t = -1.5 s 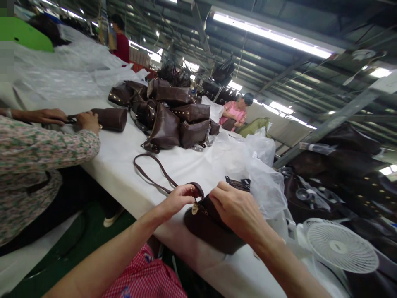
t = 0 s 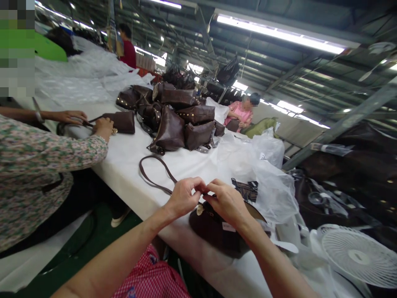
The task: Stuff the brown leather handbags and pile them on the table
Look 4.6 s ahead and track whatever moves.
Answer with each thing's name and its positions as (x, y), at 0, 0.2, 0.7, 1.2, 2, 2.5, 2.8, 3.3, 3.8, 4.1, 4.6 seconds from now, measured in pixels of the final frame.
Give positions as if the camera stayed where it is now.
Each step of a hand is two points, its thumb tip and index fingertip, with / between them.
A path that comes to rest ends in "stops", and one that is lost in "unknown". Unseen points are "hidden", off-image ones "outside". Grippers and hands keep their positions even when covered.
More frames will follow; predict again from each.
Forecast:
brown leather handbag with strap: (225, 228) (226, 230) (225, 226) (225, 226) (225, 225) (224, 226) (232, 214) (224, 222) (227, 220) (229, 223) (230, 225)
black hang tag with cord: (224, 224) (216, 219) (210, 212) (209, 210) (210, 209) (213, 214) (211, 215) (208, 215) (204, 212) (197, 208) hidden
left hand: (198, 193)/(206, 194) (203, 191)/(210, 191) (204, 187)/(210, 186) (207, 189)/(206, 185) (202, 190)/(205, 189) (203, 193)/(202, 188) (200, 189)/(196, 186) (195, 191)/(197, 187) (197, 189)/(198, 180) (200, 184)/(197, 180) (191, 179)/(195, 180)
right hand: (206, 195)/(204, 194) (208, 192)/(206, 194) (209, 190)/(206, 191) (211, 188)/(206, 190) (213, 188)/(208, 191) (212, 188)/(208, 190) (206, 200)/(211, 202) (221, 222)/(208, 208) (210, 206)/(204, 199) (202, 201)/(195, 201) (204, 186)/(197, 186)

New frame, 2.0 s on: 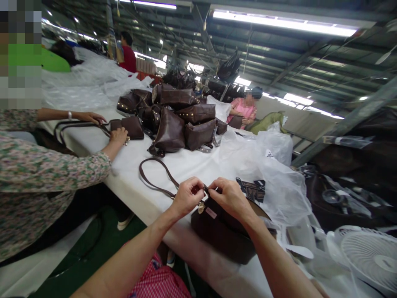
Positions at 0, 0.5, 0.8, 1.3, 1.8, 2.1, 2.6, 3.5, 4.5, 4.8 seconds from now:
brown leather handbag with strap: (227, 230) (226, 232) (235, 218) (227, 228) (229, 225) (229, 229) (232, 230) (238, 229) (235, 230) (233, 231)
black hang tag with cord: (211, 213) (214, 218) (212, 219) (209, 219) (205, 216) (196, 212) hidden hidden (184, 207) (185, 208)
left hand: (201, 193)/(204, 192) (201, 196)/(201, 191) (198, 192)/(194, 189) (193, 194)/(195, 190) (195, 192)/(195, 182) (198, 187)/(195, 183) (188, 181)/(193, 182) (193, 182)/(190, 187) (175, 169)/(179, 172) (170, 156)/(172, 157)
right hand: (212, 190)/(207, 193) (211, 191)/(208, 192) (205, 203)/(210, 206) (222, 226)/(207, 212) (210, 210)/(204, 202) (200, 205)/(193, 205) (203, 188)/(196, 189) (202, 192)/(201, 191) (236, 212)/(233, 198) (234, 209)/(230, 199)

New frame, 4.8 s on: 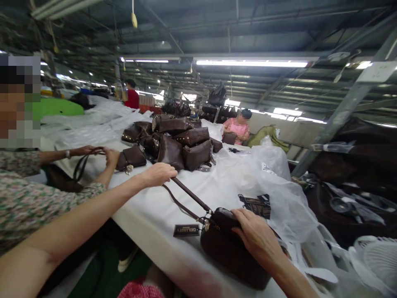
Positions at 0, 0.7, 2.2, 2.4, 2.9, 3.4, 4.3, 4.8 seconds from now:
brown leather handbag with strap: (236, 250) (243, 252) (231, 239) (232, 240) (234, 233) (229, 236) (231, 236) (227, 239)
black hang tag with cord: (187, 230) (188, 233) (190, 222) (191, 224) (189, 223) (189, 219) (190, 222) (185, 221)
left hand: (170, 179)/(171, 180) (255, 126)/(265, 124) (231, 187)/(236, 190) (231, 186)/(235, 188) (231, 199)/(230, 194) (205, 165)/(213, 166) (217, 159)/(216, 162) (218, 157)/(217, 164)
right hand: (236, 226)/(230, 216) (225, 145)/(223, 149) unknown

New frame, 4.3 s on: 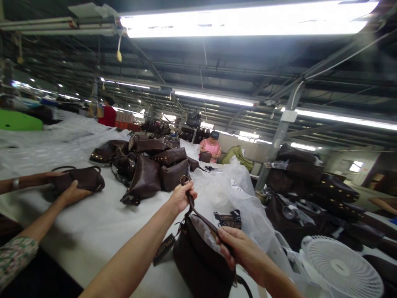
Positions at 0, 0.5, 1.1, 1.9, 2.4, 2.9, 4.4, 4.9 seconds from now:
brown leather handbag with strap: (203, 258) (201, 263) (199, 262) (196, 261) (195, 261) (196, 259) (196, 258) (198, 256)
black hang tag with cord: (164, 249) (159, 249) (157, 250) (155, 251) (154, 250) (157, 248) (156, 248) (159, 245)
left hand: (192, 179)/(191, 183) (192, 178)/(191, 184) (208, 200)/(200, 198) (180, 172)/(179, 178) (215, 203)/(208, 202) (208, 191)/(206, 192) (208, 207)/(210, 206) (210, 206)/(209, 207)
right hand: (216, 227)/(217, 243) (232, 227)/(230, 230) (222, 195)/(223, 197) (224, 218)/(218, 221) (210, 195)/(212, 198) (215, 202)/(213, 205) (211, 193)/(206, 195) (211, 193)/(204, 192)

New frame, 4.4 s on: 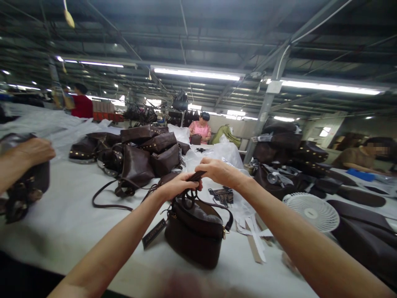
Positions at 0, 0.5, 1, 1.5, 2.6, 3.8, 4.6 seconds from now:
brown leather handbag with strap: (194, 233) (195, 231) (196, 231) (198, 231) (201, 229) (208, 230) (210, 231)
black hang tag with cord: (154, 233) (157, 230) (159, 231) (159, 231) (162, 232) (166, 234) (167, 235)
white serrated tie strip: hidden hidden hidden hidden hidden (256, 231) (265, 236)
left hand: (201, 187)/(203, 186) (203, 186)/(202, 187) (205, 184)/(204, 186) (205, 186)/(203, 189) (202, 192)/(195, 193) (203, 193)/(199, 197) (202, 191)/(199, 195)
right hand: (202, 174)/(198, 176) (203, 174)/(195, 174) (208, 173)/(198, 169) (209, 177)/(192, 157) (227, 184)/(221, 180) (261, 248)/(263, 247) (263, 239)/(263, 238)

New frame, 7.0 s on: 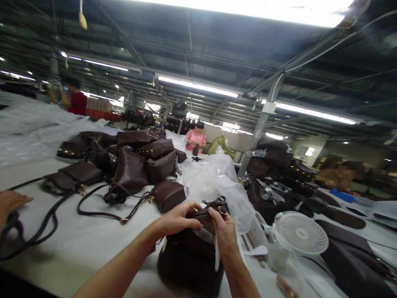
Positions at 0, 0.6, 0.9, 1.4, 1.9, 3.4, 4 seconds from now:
brown leather handbag with strap: (190, 262) (194, 260) (195, 257) (196, 257) (198, 257) (203, 258) (203, 260)
white serrated tie strip: (216, 248) (217, 249) (211, 235) (214, 236) (214, 228) (215, 216) (215, 221)
left hand: (200, 229)/(206, 214) (203, 216)/(208, 212) (202, 217)/(212, 207) (205, 218)/(199, 186) (208, 210)/(211, 211) (210, 222)/(215, 226) (210, 224)/(215, 229)
right hand: (209, 207)/(208, 207) (202, 217)/(204, 209) (205, 218)/(204, 212) (207, 203)/(205, 206) (206, 210)/(208, 205) (213, 213)/(216, 213) (214, 214)/(212, 217)

